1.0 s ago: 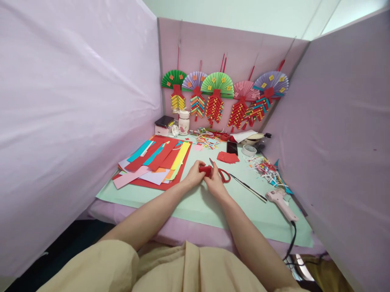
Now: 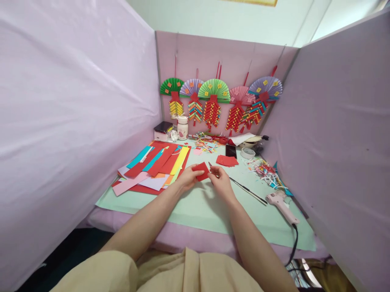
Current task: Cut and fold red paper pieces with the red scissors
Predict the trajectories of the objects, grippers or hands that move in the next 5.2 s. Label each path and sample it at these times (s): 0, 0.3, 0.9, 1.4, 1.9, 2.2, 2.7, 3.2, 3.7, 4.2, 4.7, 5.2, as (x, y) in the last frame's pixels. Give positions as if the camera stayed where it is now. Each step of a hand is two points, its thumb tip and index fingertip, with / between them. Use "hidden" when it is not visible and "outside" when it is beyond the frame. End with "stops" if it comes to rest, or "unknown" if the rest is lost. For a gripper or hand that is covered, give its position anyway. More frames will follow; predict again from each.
left hand: (205, 172)/(204, 167) (205, 175)/(204, 171) (200, 179)/(201, 172) (201, 179)/(201, 173) (204, 174)/(201, 168) (204, 177)/(202, 169) (203, 177)/(204, 172) (202, 178)/(204, 172) (204, 179)/(207, 172) (204, 178)/(206, 172) stops
right hand: (208, 173)/(210, 168) (209, 174)/(209, 174) (210, 180)/(208, 181) (210, 179)/(209, 180) (208, 173)/(207, 173) (209, 172)/(207, 175) (210, 180)/(202, 166) (212, 180)/(219, 163) (207, 182)/(216, 166) (206, 182)/(215, 165) (210, 175)/(209, 176) (211, 177)/(210, 177)

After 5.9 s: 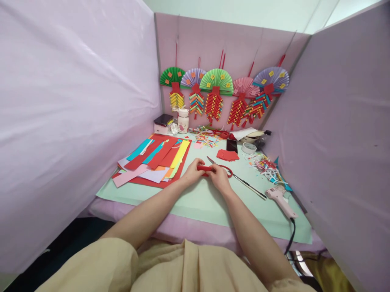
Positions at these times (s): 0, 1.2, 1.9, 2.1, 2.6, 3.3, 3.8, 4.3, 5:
small stack of red paper squares: (205, 170) (209, 162) (210, 164) (207, 165) (197, 159) (192, 156) (187, 153) (187, 155) (187, 157)
red-handled scissors: (219, 166) hidden hidden hidden (217, 167) (214, 155) (205, 170) (201, 172) (200, 172)
left hand: (204, 171)/(204, 165) (208, 164)/(207, 166) (210, 166)/(210, 166) (210, 165)/(210, 166) (200, 158)/(198, 162) (193, 156)/(189, 160) (188, 152)/(184, 157) (191, 154)/(184, 159) (190, 155)/(184, 161)
right hand: (209, 171)/(207, 172) (211, 165)/(211, 165) (214, 164)/(213, 165) (212, 165)/(212, 166) (224, 164)/(224, 165) (216, 162)/(217, 159) (203, 176)/(203, 176) (203, 176)/(200, 180) (203, 175)/(199, 181)

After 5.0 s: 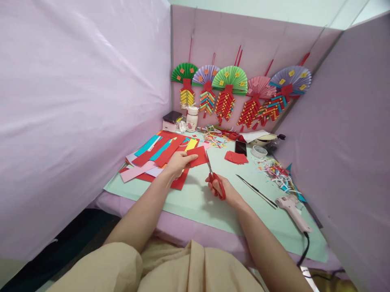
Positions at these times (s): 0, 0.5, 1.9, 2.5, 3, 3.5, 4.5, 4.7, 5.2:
small stack of red paper squares: (196, 157) (197, 158) (197, 157) (202, 161) (201, 161) (202, 162) (202, 159) (205, 161) (209, 166)
red-handled scissors: (213, 175) (213, 175) (212, 177) (214, 175) (214, 176) (214, 175) (224, 168) (229, 167) (232, 168)
left hand: (200, 155)/(192, 160) (200, 156)/(193, 161) (200, 156)/(190, 160) (205, 161)/(198, 166) (204, 161)/(197, 165) (205, 163)/(196, 167) (205, 158)/(202, 161) (207, 160)/(206, 162) (212, 165)/(209, 169)
right hand: (213, 177)/(208, 183) (212, 176)/(207, 184) (209, 177)/(209, 186) (213, 175)/(209, 183) (212, 175)/(210, 184) (210, 176)/(209, 183) (218, 168)/(216, 175) (216, 170)/(220, 172) (220, 169)/(224, 170)

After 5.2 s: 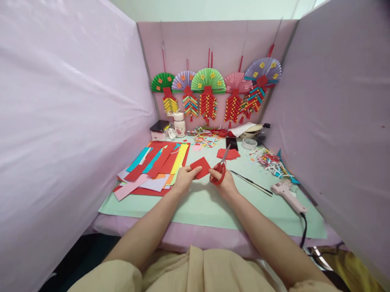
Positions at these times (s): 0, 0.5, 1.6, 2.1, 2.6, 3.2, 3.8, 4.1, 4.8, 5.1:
small stack of red paper squares: (200, 168) (201, 168) (186, 159) (187, 160) stops
red-handled scissors: (222, 165) (223, 166) (207, 175) (205, 176) stops
left hand: (202, 167)/(201, 172) (204, 168)/(203, 168) (193, 160)/(190, 165) (194, 162)/(192, 165) stops
right hand: (210, 169)/(214, 170) (211, 170)/(217, 170) (201, 178)/(206, 186) (200, 179)/(203, 187) (199, 179)/(202, 187) (200, 178)/(202, 187) (200, 179)/(202, 187) stops

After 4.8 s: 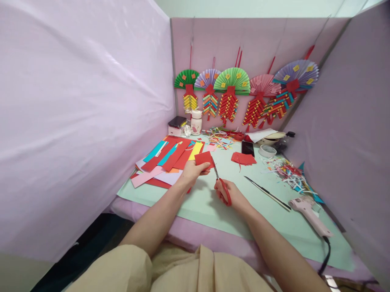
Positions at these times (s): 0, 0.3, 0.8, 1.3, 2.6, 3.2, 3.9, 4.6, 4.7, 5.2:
small stack of red paper squares: (204, 160) (204, 160) (205, 161) (208, 162) (208, 164) (208, 163) (216, 168) (216, 184) (216, 184) (205, 159)
red-handled scissors: (219, 179) (219, 180) (219, 180) (232, 172) (222, 179) (223, 176) (241, 170) (231, 169) (231, 168) (221, 176)
left hand: (212, 163)/(208, 165) (212, 163)/(209, 166) (212, 163)/(208, 166) (216, 165)/(214, 165) (217, 167)/(211, 169) (216, 166)/(212, 168) (224, 173)/(223, 172) (219, 186)/(218, 188) (219, 185)/(218, 188) (209, 158)/(207, 160)
right hand: (216, 179)/(216, 190) (215, 179)/(216, 191) (215, 178)/(217, 190) (226, 170)/(222, 178) (216, 179)/(220, 189) (223, 173)/(217, 185) (225, 173)/(231, 174) (226, 181)/(228, 176) (225, 180)/(228, 175) (220, 175)/(215, 184)

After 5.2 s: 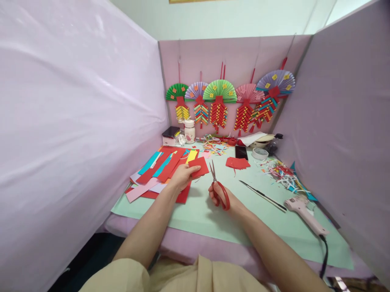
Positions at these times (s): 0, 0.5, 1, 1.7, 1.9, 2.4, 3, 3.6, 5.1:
small stack of red paper squares: (199, 167) (198, 168) (199, 170) (202, 173) (202, 175) (203, 175) (203, 175) (203, 175) (200, 171)
left hand: (202, 167)/(201, 168) (202, 168)/(202, 169) (204, 170)/(203, 171) (206, 173)/(205, 175) (207, 174)/(206, 176) (207, 175)/(205, 176) (207, 175)/(206, 177) (207, 175)/(204, 176) (203, 170)/(204, 170)
right hand: (214, 182)/(211, 192) (210, 187)/(209, 196) (210, 186)/(210, 196) (213, 184)/(211, 196) (213, 185)/(211, 196) (211, 187)/(213, 198) (211, 186)/(213, 199) (210, 185)/(214, 199) (213, 187)/(215, 191)

